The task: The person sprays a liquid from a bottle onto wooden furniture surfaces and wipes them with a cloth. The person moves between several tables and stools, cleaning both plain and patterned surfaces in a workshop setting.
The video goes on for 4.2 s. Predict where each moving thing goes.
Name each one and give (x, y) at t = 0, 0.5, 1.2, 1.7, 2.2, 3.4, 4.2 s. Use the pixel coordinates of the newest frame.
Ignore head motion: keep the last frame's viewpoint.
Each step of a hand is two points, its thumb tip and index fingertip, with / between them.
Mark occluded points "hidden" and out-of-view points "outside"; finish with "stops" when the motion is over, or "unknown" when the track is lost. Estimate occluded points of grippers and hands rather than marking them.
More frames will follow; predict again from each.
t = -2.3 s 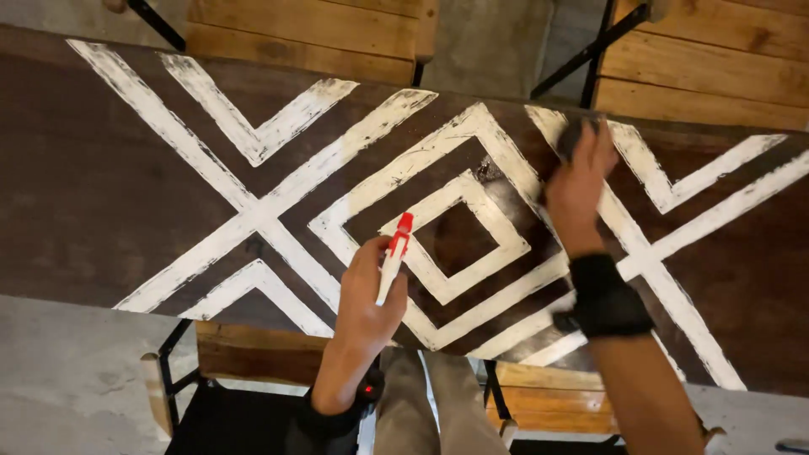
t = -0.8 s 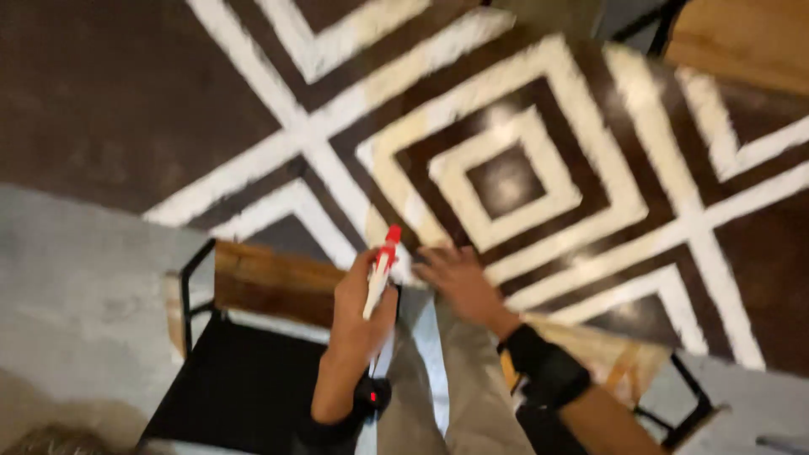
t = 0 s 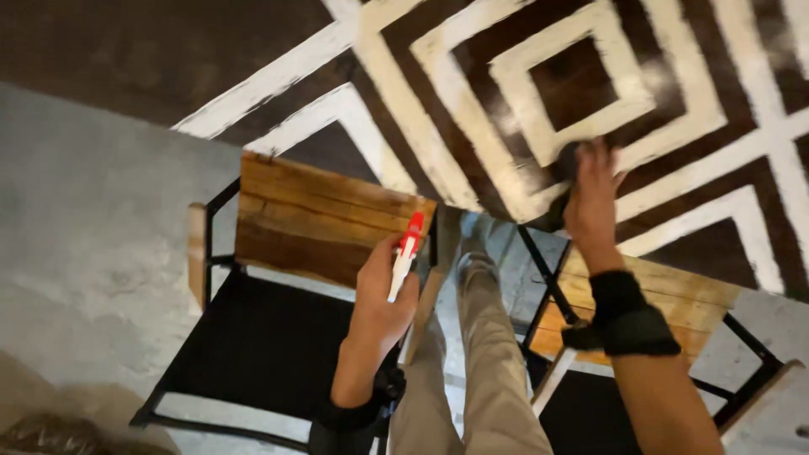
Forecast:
white spray bottle with red nozzle: (404, 260) (364, 266) (342, 246) (352, 179) (369, 121) (241, 383) outside
dark gray cloth: (571, 174) (491, 187) (445, 65) outside outside (606, 97) outside
left hand: (407, 273)/(403, 237) (369, 277)/(360, 247) (349, 254)/(333, 226) (362, 179)/(343, 156) (379, 130)/(360, 96) (263, 378)/(229, 324) outside
right hand: (579, 183)/(580, 147) (508, 192)/(496, 156) (444, 88)/(430, 50) (491, 9)/outside outside (610, 121)/(613, 75) outside

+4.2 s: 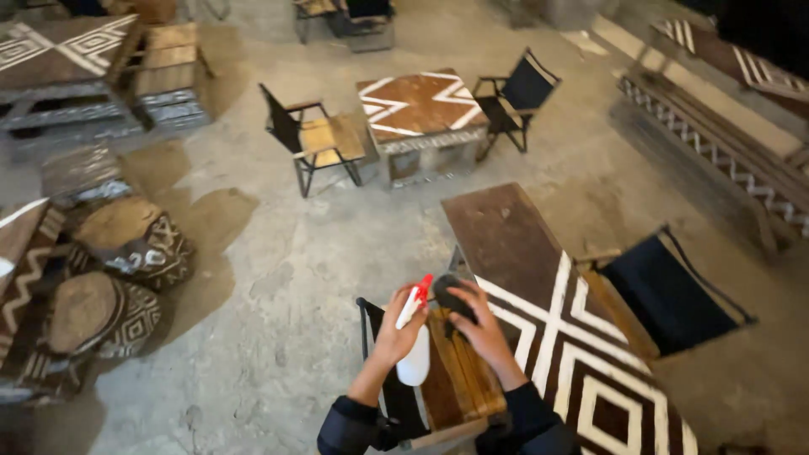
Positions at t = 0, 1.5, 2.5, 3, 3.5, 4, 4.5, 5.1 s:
white spray bottle with red nozzle: (412, 334) (383, 342) (375, 305) (401, 295) (444, 276) (497, 282) (542, 293) (563, 309)
dark gray cloth: (453, 294) (357, 277) (344, 242) (395, 225) (453, 211) (521, 260) (592, 293) (591, 309)
left hand: (423, 309)/(418, 289) (343, 271)/(349, 266) (351, 235)/(360, 228) (396, 216)/(410, 210) (457, 204)/(468, 203) (522, 263)/(538, 260) (583, 291)/(602, 289) (581, 298)/(595, 313)
right hand: (454, 315)/(454, 290) (390, 349)/(391, 312) (377, 295)/(391, 287) (413, 286)/(421, 283) (452, 273)/(467, 273) (505, 281)/(519, 290) (541, 290)/(548, 294) (558, 308)/(576, 316)

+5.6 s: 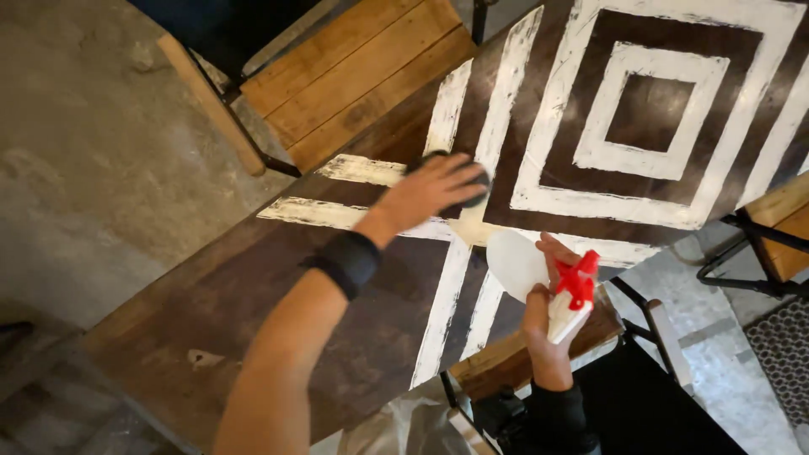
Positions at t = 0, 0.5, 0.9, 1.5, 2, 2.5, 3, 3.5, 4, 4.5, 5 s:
white spray bottle with red nozzle: (550, 281) (572, 356) (556, 359) (584, 401) (577, 401) (534, 414) (572, 427) (549, 414) (489, 375) (510, 324) (504, 298)
dark gray cloth: (458, 181) (484, 257) (504, 253) (570, 285) (542, 296) (433, 240) (533, 306) (501, 265) (362, 192) (407, 140) (441, 107)
left hand: (437, 190)/(485, 186) (469, 259)/(504, 252) (495, 262)/(531, 251) (553, 295)/(597, 290) (530, 303)/(568, 297) (422, 253)/(444, 228) (513, 320)/(552, 304) (481, 277)/(520, 256) (342, 212)/(368, 179) (397, 165)/(428, 131) (424, 124)/(459, 88)
right hand: (542, 295)/(561, 252) (569, 356)/(571, 321) (549, 363)/(556, 337) (578, 406)/(587, 375) (569, 401)/(582, 371) (533, 419)/(534, 390) (562, 430)/(573, 403) (546, 417)/(556, 391) (490, 380)/(491, 348) (498, 333)/(497, 297) (497, 305)/(513, 265)

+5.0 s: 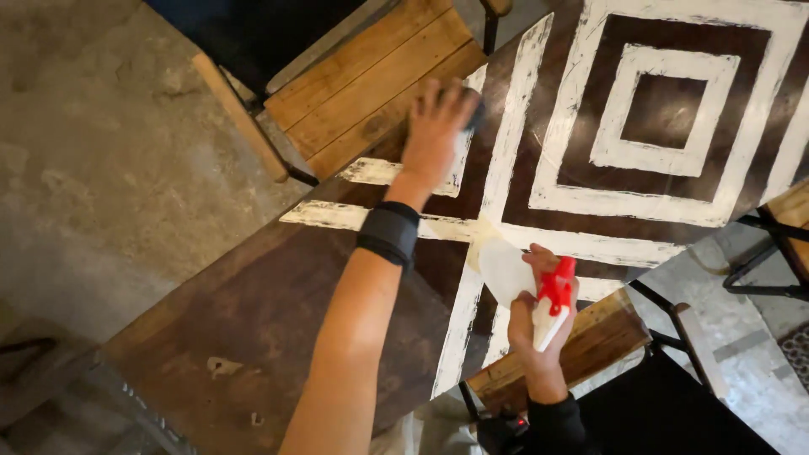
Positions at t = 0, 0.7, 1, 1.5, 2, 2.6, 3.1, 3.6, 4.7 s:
white spray bottle with red nozzle: (533, 291) (527, 328) (544, 380) (542, 419) (580, 446) (536, 436) (449, 385) (456, 362) (396, 427)
dark gray cloth: (460, 110) (420, 230) (459, 307) (397, 327) (425, 356) (372, 346) (339, 283) (374, 304) (260, 309)
left hand: (443, 127)/(478, 91) (405, 246)/(431, 216) (443, 322)/(472, 299) (394, 345)/(400, 313) (424, 371)/(449, 351) (357, 363)/(379, 333) (324, 301)/(339, 266) (363, 313)/(390, 301) (260, 334)/(253, 297)
right hand: (526, 300)/(542, 256) (526, 334)/(515, 292) (541, 385)/(535, 354) (540, 427)/(533, 403) (577, 453)/(573, 425) (535, 441)/(532, 411) (451, 391)/(444, 361) (452, 374)/(444, 337) (400, 430)/(387, 413)

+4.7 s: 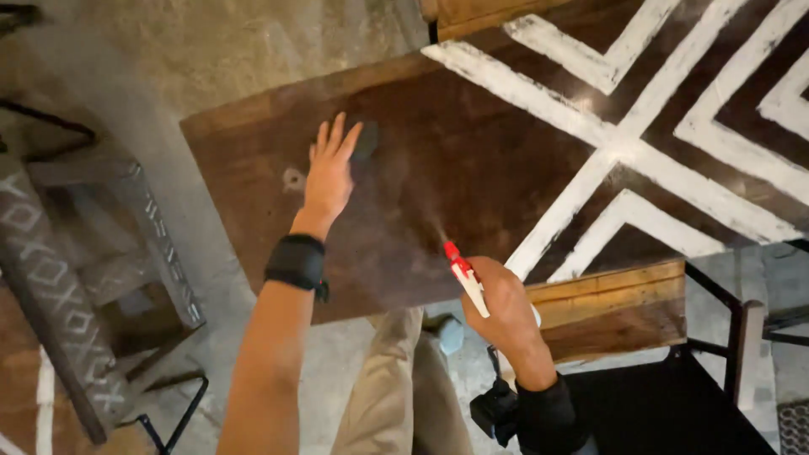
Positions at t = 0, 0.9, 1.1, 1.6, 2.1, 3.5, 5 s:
white spray bottle with red nozzle: (471, 284) (345, 297) (312, 283) (307, 290) (357, 343) (521, 379) (471, 209)
dark gray cloth: (356, 142) (304, 175) (255, 131) (224, 139) (289, 264) (476, 276) (399, 80)
left hand: (344, 167)/(357, 125) (287, 184)/(309, 156) (239, 146)/(256, 110) (225, 160)/(221, 126) (283, 282)/(291, 254) (456, 289)/(490, 267) (378, 91)/(411, 61)
right hand: (473, 289)/(467, 269) (344, 306)/(341, 271) (306, 292)/(303, 260) (309, 301)/(301, 275) (359, 351)/(350, 321) (515, 386)/(517, 359) (462, 218)/(481, 172)

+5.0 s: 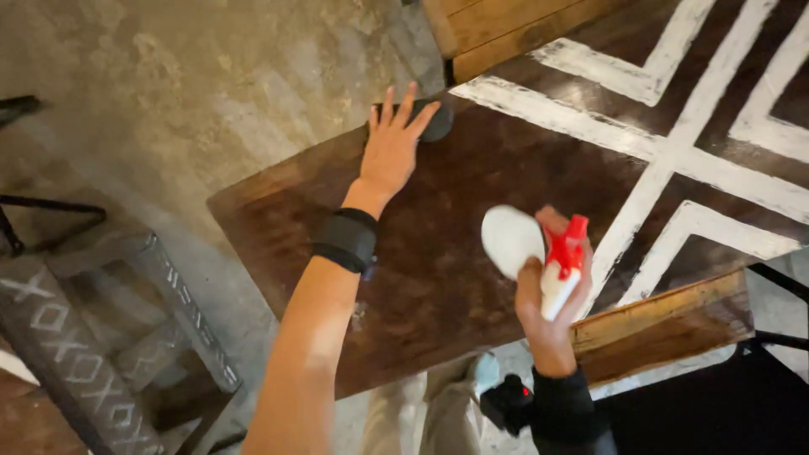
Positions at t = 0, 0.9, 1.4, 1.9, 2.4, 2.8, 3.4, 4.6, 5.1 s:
white spray bottle with red nozzle: (541, 257) (379, 233) (440, 252) (456, 262) (441, 286) (487, 374) (519, 398) (436, 327) (601, 419)
dark gray cloth: (423, 121) (250, 219) (334, 158) (335, 162) (330, 329) (362, 377) (391, 299) (262, 247) (471, 300)
left hand: (402, 135)/(434, 101) (252, 248)/(240, 209) (340, 186)/(347, 139) (329, 192)/(349, 151) (332, 348)/(333, 322) (369, 398)/(366, 366) (382, 316)/(400, 287) (260, 267)/(251, 233) (458, 318)/(480, 289)
right hand: (531, 266)/(547, 218) (383, 240)/(371, 195) (442, 264)/(440, 216) (456, 274)/(467, 229) (437, 285)/(433, 253) (485, 375)/(473, 339) (515, 398)/(509, 361) (434, 329)/(425, 290) (591, 426)/(603, 386)

